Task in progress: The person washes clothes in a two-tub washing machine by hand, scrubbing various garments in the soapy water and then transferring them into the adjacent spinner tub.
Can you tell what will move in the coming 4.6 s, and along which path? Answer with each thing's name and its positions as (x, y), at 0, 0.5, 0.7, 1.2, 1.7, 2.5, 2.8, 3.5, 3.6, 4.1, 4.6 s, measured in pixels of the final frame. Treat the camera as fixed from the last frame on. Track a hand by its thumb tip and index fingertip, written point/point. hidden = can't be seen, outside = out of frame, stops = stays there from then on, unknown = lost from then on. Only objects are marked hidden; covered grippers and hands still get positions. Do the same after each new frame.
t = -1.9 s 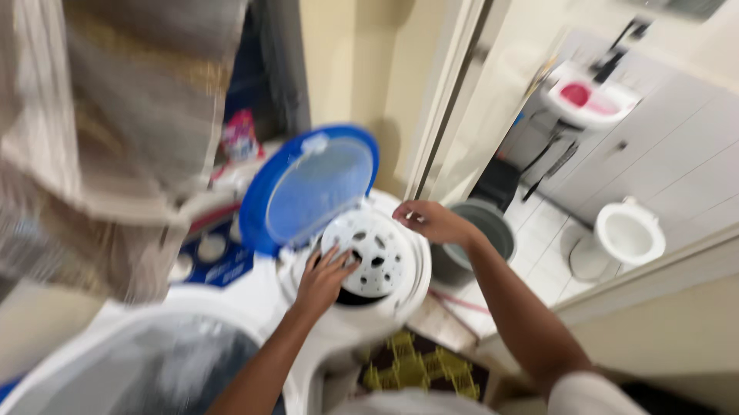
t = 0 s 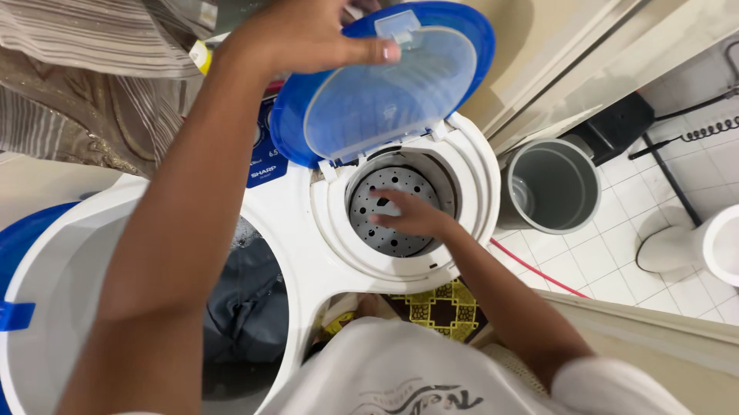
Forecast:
blue hinged spinner lid: (383, 81) (404, 181) (396, 186) (377, 195) (372, 185) stops
blue-gray garment: (245, 302) (245, 302) (245, 302) (245, 302) (210, 356) (254, 334) (202, 357) (75, 362) (141, 327) (241, 301) (182, 351)
left hand: (386, 58)/(371, 14) (439, 232)/(466, 210) (423, 265)/(448, 241) (419, 265)/(417, 236) (212, 340)/(210, 342) (264, 325)/(270, 332) (233, 344)/(241, 337) (138, 311)/(130, 316) (170, 294)/(166, 301) (263, 331)/(252, 314) (213, 344)/(222, 336)
right hand: (370, 221)/(368, 192) (591, 233)/(553, 212) (535, 209)/(514, 196) (412, 224)/(403, 217) (257, 317)/(254, 310) (268, 315)/(285, 295) (242, 334)/(260, 324) (204, 281)/(177, 282) (228, 271)/(206, 269) (290, 322)/(292, 300) (241, 303)/(238, 287)

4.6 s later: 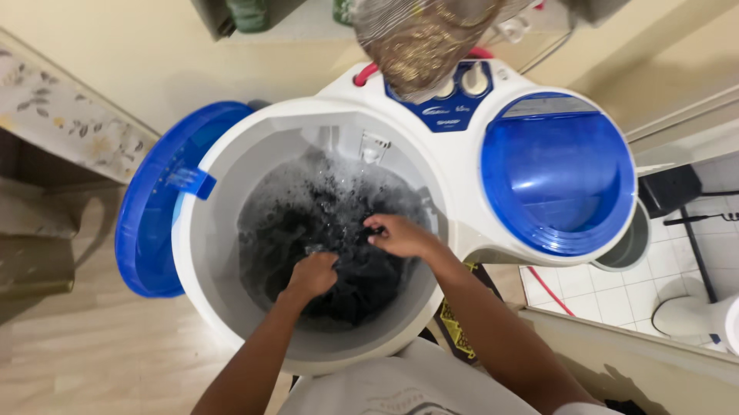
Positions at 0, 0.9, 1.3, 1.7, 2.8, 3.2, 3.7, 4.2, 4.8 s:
blue-gray garment: (335, 263) (322, 287) (322, 302) (333, 311) (334, 294) (329, 264) (347, 279) (374, 234) (361, 189)
white timer knob: (475, 81) (471, 86) (459, 85) (447, 90) (447, 83) (477, 91) stops
left hand: (328, 268)/(333, 264) (289, 293)/(297, 290) (301, 301)/(305, 294) (321, 302)/(326, 292) (303, 289)/(310, 284) (301, 254)/(300, 231) (374, 295)/(363, 280) (372, 264)/(377, 249) (281, 248)/(259, 239)
right hand: (372, 240)/(368, 225) (472, 76)/(468, 60) (467, 89)/(464, 80) (436, 91)/(448, 86) (441, 94)/(460, 76) (377, 245)/(376, 230) (395, 308)/(385, 294) (367, 281)/(375, 225) (373, 164)/(369, 161)

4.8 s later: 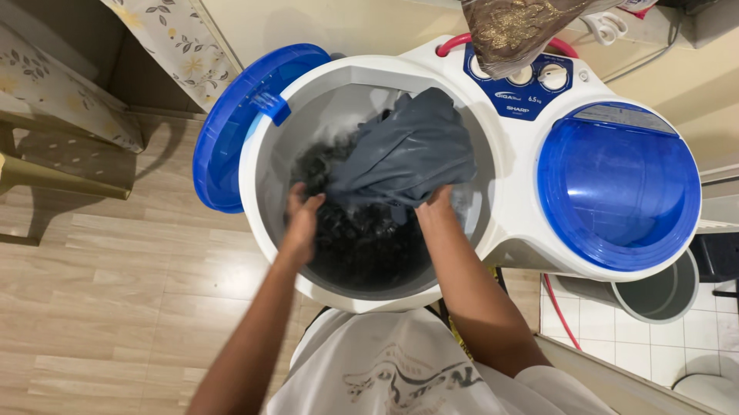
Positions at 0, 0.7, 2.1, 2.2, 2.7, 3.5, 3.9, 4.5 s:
blue-gray garment: (404, 156) (404, 188) (374, 203) (378, 205) (604, 157) (656, 286) hidden hidden
left hand: (325, 188)/(302, 178) (358, 166)/(381, 171) (379, 247)/(391, 229) (372, 246)/(382, 235) (634, 177)/(642, 180) (429, 226)/(432, 226) (361, 219)/(334, 189) (400, 191)/(406, 183)
right hand: (432, 126)/(423, 126) (431, 162)/(424, 156) (374, 183)/(369, 177) (380, 174)/(373, 163) (675, 227)/outside (538, 364)/(546, 349) (558, 342)/(544, 331) (417, 235)/(421, 202)

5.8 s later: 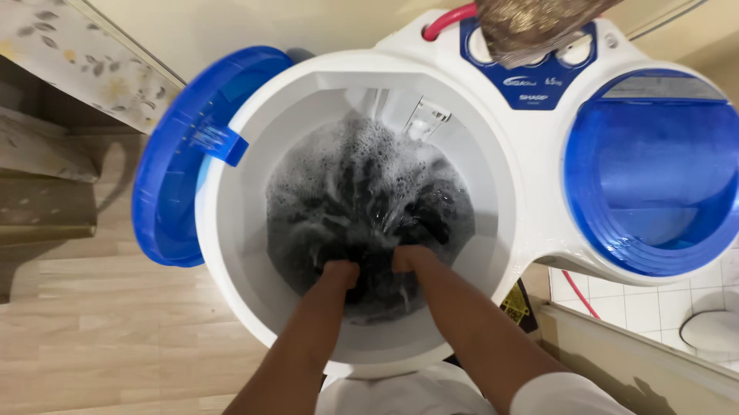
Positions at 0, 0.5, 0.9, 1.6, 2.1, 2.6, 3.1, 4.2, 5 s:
black garment: (372, 265) (378, 240) (360, 187) (400, 259) (373, 216) (382, 217) (444, 226) (395, 267) (695, 343)
left hand: (350, 277)/(347, 273) (342, 211)/(363, 203) (319, 183)/(324, 164) (399, 210)/(408, 211) (271, 240)/(285, 217) (347, 196)/(346, 177) (384, 267)/(335, 208) (398, 287)/(402, 287) (591, 268)/(607, 190)
right hand: (402, 263)/(399, 256) (403, 239)/(412, 219) (397, 232)/(389, 205) (406, 281)/(422, 218) (432, 178)/(418, 172) (432, 204)/(442, 195) (497, 178)/(462, 157) (362, 228)/(367, 221) (552, 307)/(619, 245)

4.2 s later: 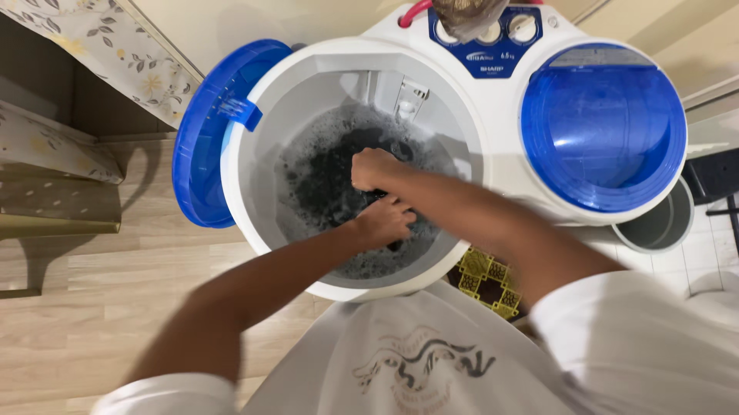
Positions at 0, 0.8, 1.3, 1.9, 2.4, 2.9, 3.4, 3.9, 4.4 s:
black garment: (387, 202) (586, 167) outside outside hidden hidden hidden hidden hidden
black garment with orange waistband: hidden hidden hidden hidden (355, 178) (350, 203) (382, 212) (350, 166) (368, 209)
left hand: (394, 230)/(398, 230) (534, 156)/(538, 89) outside (337, 199)/(337, 184) (334, 213)/(325, 195) (353, 250)/(353, 239) (353, 212)/(368, 198) (297, 174)/(286, 136) (356, 237)/(354, 229)
right hand: (360, 182)/(365, 177) (512, 203)/(559, 141) outside (469, 214)/(456, 206) (410, 257)/(400, 250) (403, 248)/(397, 243) (384, 226)/(381, 199) (393, 161)/(398, 137) (383, 209)/(384, 205)

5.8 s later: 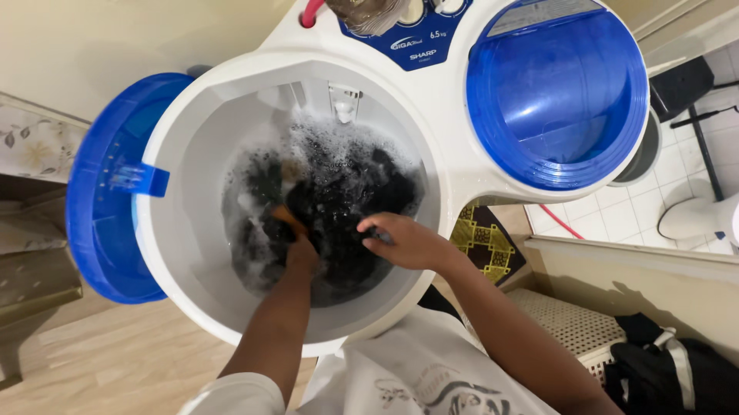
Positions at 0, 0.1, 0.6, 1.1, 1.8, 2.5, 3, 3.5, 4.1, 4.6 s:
black garment with orange waistband: (323, 213) (338, 220) (329, 200) (346, 180) (352, 191) (356, 202) outside (689, 188) hidden hidden
olive-brown garment: hidden hidden hidden hidden hidden hidden (430, 317) (430, 317) (303, 237) (308, 297)
left hand: (316, 248)/(305, 238) (319, 255)/(314, 249) (300, 213)/(289, 173) (266, 210)/(323, 199) (351, 248)/(350, 207) (336, 250)/(349, 222) outside (538, 238)/(577, 237) (299, 233)/(272, 221) (341, 275)/(335, 268)
right hand: (367, 241)/(363, 225) (378, 249)/(373, 235) (349, 229)/(351, 163) (364, 158)/(341, 161) (349, 160)/(338, 167) (365, 194)/(370, 169) outside (676, 242)/(671, 211) (395, 305)/(382, 304) (365, 264)/(356, 256)

